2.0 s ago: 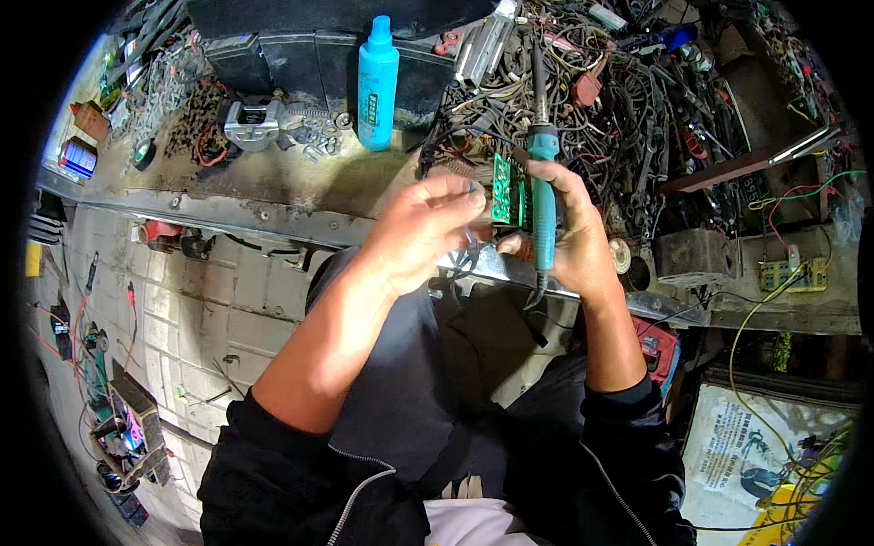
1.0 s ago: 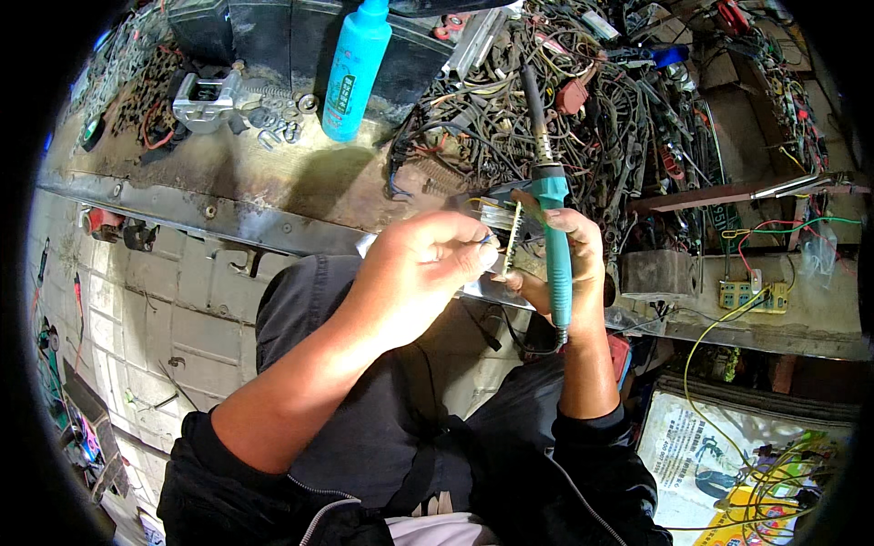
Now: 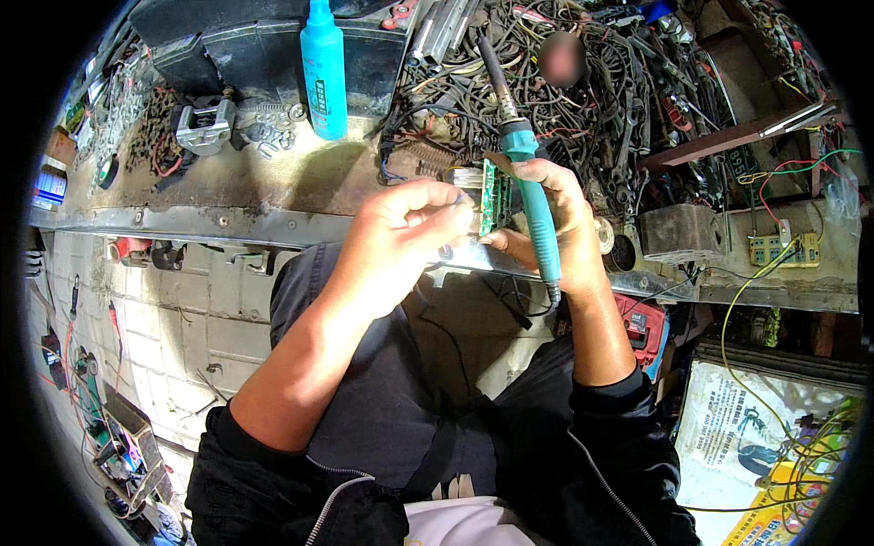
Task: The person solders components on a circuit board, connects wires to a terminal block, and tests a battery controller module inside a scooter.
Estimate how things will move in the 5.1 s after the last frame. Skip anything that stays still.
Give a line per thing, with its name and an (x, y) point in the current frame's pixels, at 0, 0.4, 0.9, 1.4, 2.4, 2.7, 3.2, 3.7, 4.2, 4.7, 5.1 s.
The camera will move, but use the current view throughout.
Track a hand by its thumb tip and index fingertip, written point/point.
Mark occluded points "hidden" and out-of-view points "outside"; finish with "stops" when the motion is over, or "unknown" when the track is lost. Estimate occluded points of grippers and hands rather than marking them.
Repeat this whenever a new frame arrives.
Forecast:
teal soldering iron: (523, 156) (523, 155) (523, 155) (534, 151) (534, 155) (538, 155) (558, 158) (555, 159) (553, 152) (551, 155) (532, 141)
green circuit board: (492, 199) (493, 199) (493, 198) (500, 186) (499, 188) (503, 188) (524, 190) (530, 194) (538, 190) (517, 192) (495, 176)
black power cable: (437, 273) (438, 273) (441, 271) hidden hidden hidden hidden hidden hidden hidden (449, 255)
left hand: (465, 215)/(465, 204) (466, 214)/(468, 205) (468, 211)/(471, 204) (464, 203)/(462, 184) (479, 216)/(473, 212) (479, 217)/(474, 211) (497, 227)/(502, 207) (478, 232)/(494, 213) (486, 227)/(496, 210) (471, 212)/(473, 199) (451, 183)/(455, 171)
right hand: (487, 242)/(515, 168) (488, 238)/(516, 168) (487, 237)/(517, 168) (493, 232)/(529, 157) (488, 229)/(526, 164) (489, 232)/(532, 163) (509, 250)/(562, 166) (514, 255)/(566, 167) (516, 256)/(572, 162) (501, 248)/(550, 166) (485, 221)/(521, 148)

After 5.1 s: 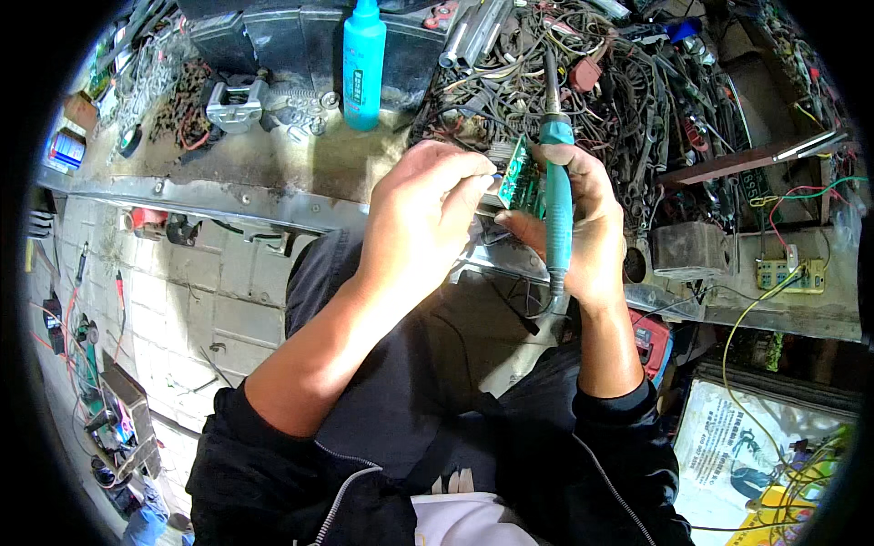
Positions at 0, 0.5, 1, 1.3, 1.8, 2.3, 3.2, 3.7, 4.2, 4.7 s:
teal soldering iron: (557, 147) (550, 152) (552, 152) (555, 153) (548, 147) (674, 182) (663, 209) (665, 209) (674, 210) (565, 152)
green circuit board: (520, 177) (517, 178) (517, 175) (519, 177) (516, 173) (521, 182) (531, 197) (529, 191) (526, 189) (530, 198)
black power cable: (471, 248) (463, 274) (461, 271) (463, 269) (459, 276) (469, 273) (472, 280) (467, 278) (466, 273) (460, 280)
left hand: (479, 180)/(484, 168) (475, 181)/(484, 169) (478, 185)/(483, 175) (479, 185)/(487, 173) (479, 192)/(482, 167) (452, 170)/(458, 148) (453, 179)/(462, 149) (450, 175)/(451, 154) (439, 175)/(454, 150) (478, 215)/(484, 195)
right hand: (507, 220)/(547, 153) (504, 219)/(541, 150) (504, 219)/(542, 151) (503, 219)/(544, 152) (501, 210)/(538, 146) (731, 247)/(700, 194) (729, 253)/(700, 203) (734, 254)/(700, 203) (748, 254)/(712, 199) (506, 250)/(557, 160)

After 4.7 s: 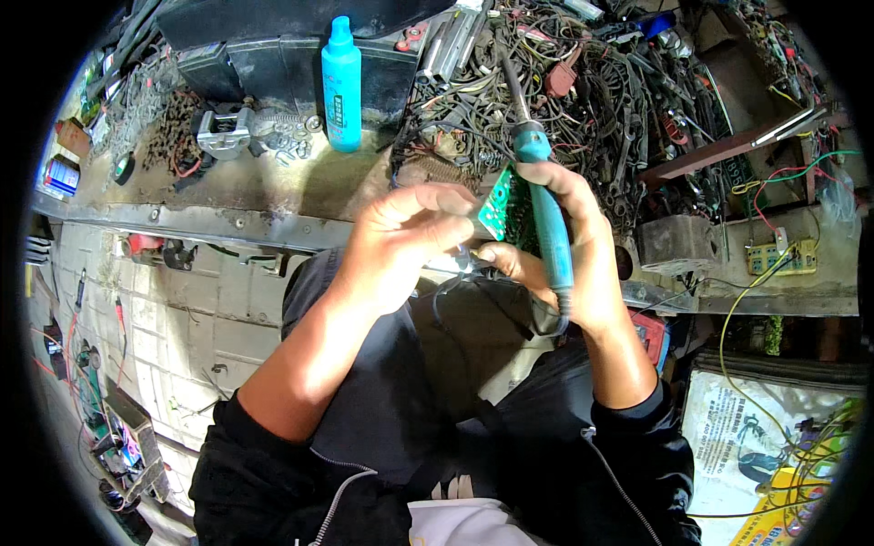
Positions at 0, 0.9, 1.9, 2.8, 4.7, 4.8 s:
teal soldering iron: (535, 161) (557, 183) (659, 243) (638, 226) (710, 260) (715, 269)
green circuit board: (505, 207) (528, 239) (501, 214) (501, 224) (509, 232) (514, 231)
black power cable: (444, 289) (487, 307) (453, 299) (447, 306) (444, 283) (448, 282)
left hand: (457, 227)/(461, 208) (487, 263)/(476, 252) (418, 191)/(426, 180) (409, 193)/(429, 175) (448, 221)/(450, 208) (455, 227)/(455, 213)
right hand: (486, 259)/(528, 170) (505, 288)/(547, 213) (764, 264)/(690, 229) (737, 244)/(670, 211) (770, 279)/(737, 234) (770, 284)/(738, 242)

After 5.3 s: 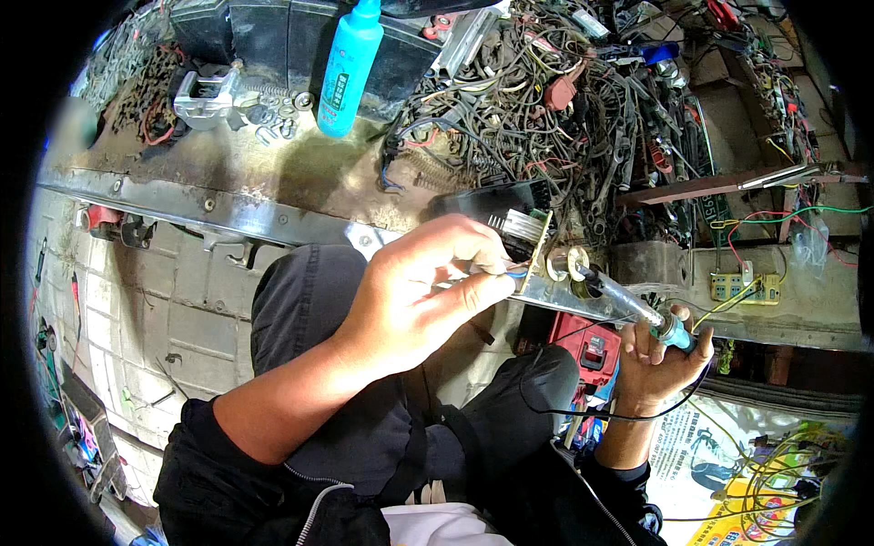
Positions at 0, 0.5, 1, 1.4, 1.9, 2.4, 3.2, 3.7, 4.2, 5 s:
teal soldering iron: (664, 325) (663, 310) (652, 293) (656, 281) (673, 276) (550, 203) (547, 206) (561, 209) (590, 233) (590, 233)
green circuit board: (534, 250) (519, 250) (520, 248) (518, 245) (517, 249) (505, 233) (508, 236) (515, 242) (548, 277) (555, 281)
black power cable: (454, 311) (459, 324) (456, 323) (453, 321) (454, 321) (453, 320) (447, 316) (448, 305) (511, 308) (509, 310)
left hand: (503, 287)/(495, 273) (434, 209)/(459, 196) (440, 212)/(450, 199) (441, 209)/(448, 199) (440, 212)/(448, 202) (445, 214)/(453, 210) (451, 218)/(461, 219) (465, 243)/(463, 230) (518, 322)/(507, 303) (508, 328)/(515, 301)
right hand: (717, 331)/(680, 304) (743, 346)/(691, 297) (745, 320)/(673, 272) (745, 300)/(677, 261) (761, 306)/(695, 246) (490, 289)/(541, 187) (494, 284)/(536, 191) (504, 303)/(554, 202) (509, 326)/(587, 248) (522, 330)/(593, 244)

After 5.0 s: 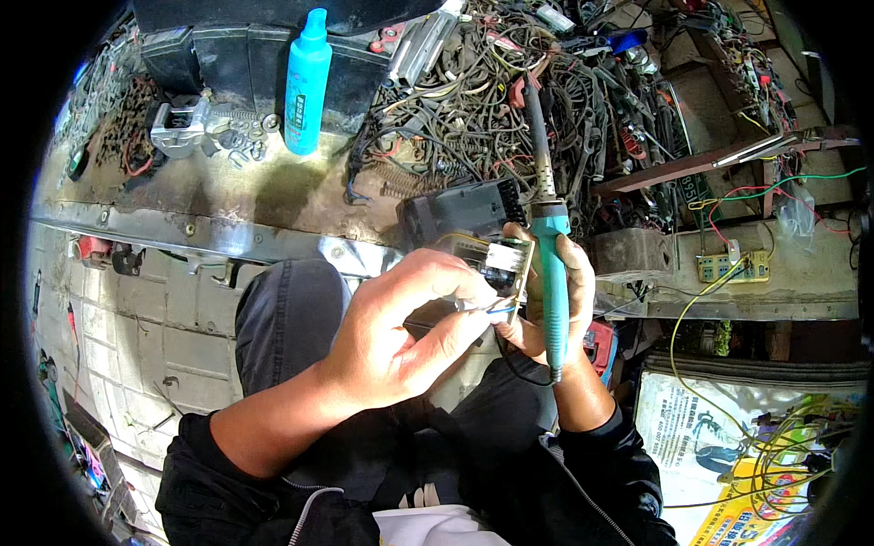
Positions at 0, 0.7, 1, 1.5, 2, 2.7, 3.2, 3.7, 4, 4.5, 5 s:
teal soldering iron: (550, 225) (565, 232) (543, 238) (639, 281) (671, 308) (662, 285) (649, 284) stops
green circuit board: (519, 277) (522, 279) (506, 284) (437, 213) (395, 178) (409, 177) (469, 207) (489, 221) (483, 223) (468, 224) (463, 237)
black plastic casing: (459, 214) (459, 214) (459, 214) (459, 214) (459, 214) (459, 214) (459, 214) (459, 214) (459, 214) (502, 259) (497, 269)
black power cable: (471, 308) (486, 301) (439, 297) (431, 317) (393, 301) (411, 301) (461, 322) (449, 327) (440, 310) stops
left hand: (472, 327)/(475, 300) (462, 314)/(472, 295) (464, 300)/(457, 286) (371, 206)/(380, 194) (340, 168)/(344, 166) (349, 174)/(360, 167) (424, 206)/(421, 203) (450, 249)/(442, 190) (414, 274)/(422, 191) (409, 267)/(421, 186) (400, 269)/(432, 179)
right hand: (493, 328)/(557, 236) (513, 314)/(564, 244) (506, 323)/(537, 250) (630, 335)/(638, 288) (673, 310)/(672, 308) (655, 285)/(665, 280) (513, 317)/(533, 277) (511, 222)/(539, 204) (525, 211)/(525, 209) (491, 246)/(504, 201) (502, 264)/(499, 227)

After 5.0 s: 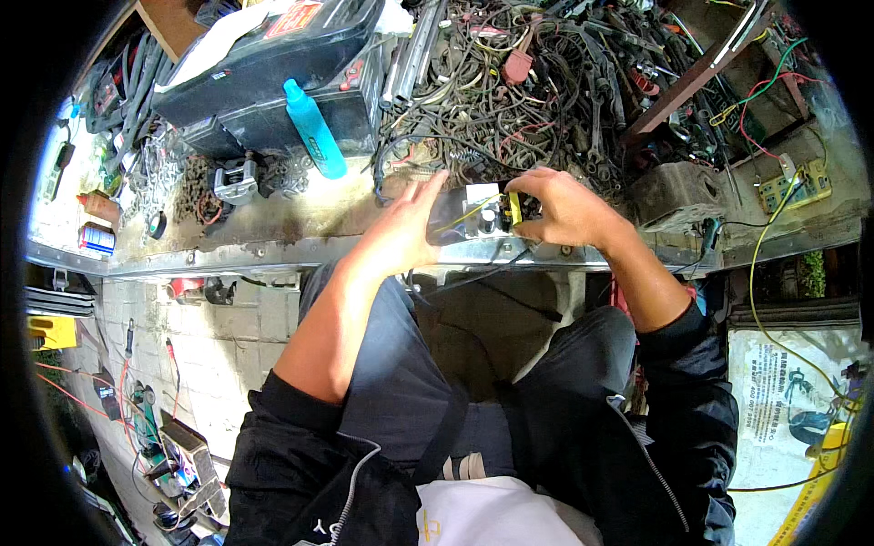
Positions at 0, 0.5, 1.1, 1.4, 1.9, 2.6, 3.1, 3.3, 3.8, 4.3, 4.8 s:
green circuit board: (481, 212) (476, 217) (478, 219) (473, 216) (473, 214) (476, 214) (473, 214) (473, 216) (473, 212) (480, 214) (484, 231)
black plastic casing: (472, 222) (471, 229) (470, 231) (467, 228) (467, 229) (472, 229) (469, 229) (471, 229) (487, 216) (494, 217) (496, 234)
black power cable: (462, 280) (462, 280) (462, 280) (462, 280) (462, 280) (462, 280) (462, 280) (462, 280) (459, 280) (498, 284) (579, 296)
left hand: (434, 252)/(440, 170) (437, 255)/(455, 181) (436, 255)/(464, 187) (430, 251)/(458, 178) (432, 248)/(461, 185) (433, 246)/(459, 184) (436, 247)/(461, 182) (443, 246)/(476, 194) (452, 241)/(452, 182) (481, 237)/(470, 200) (471, 253)/(482, 216)
right hand: (522, 228)/(512, 195) (510, 239)/(499, 200) (508, 239)/(506, 206) (504, 233)/(506, 203) (504, 227)/(504, 199) (510, 227)/(510, 201) (508, 229)/(503, 197) (501, 234)/(498, 197) (481, 252)/(492, 264) (527, 234)/(526, 241) (536, 249)/(534, 238)

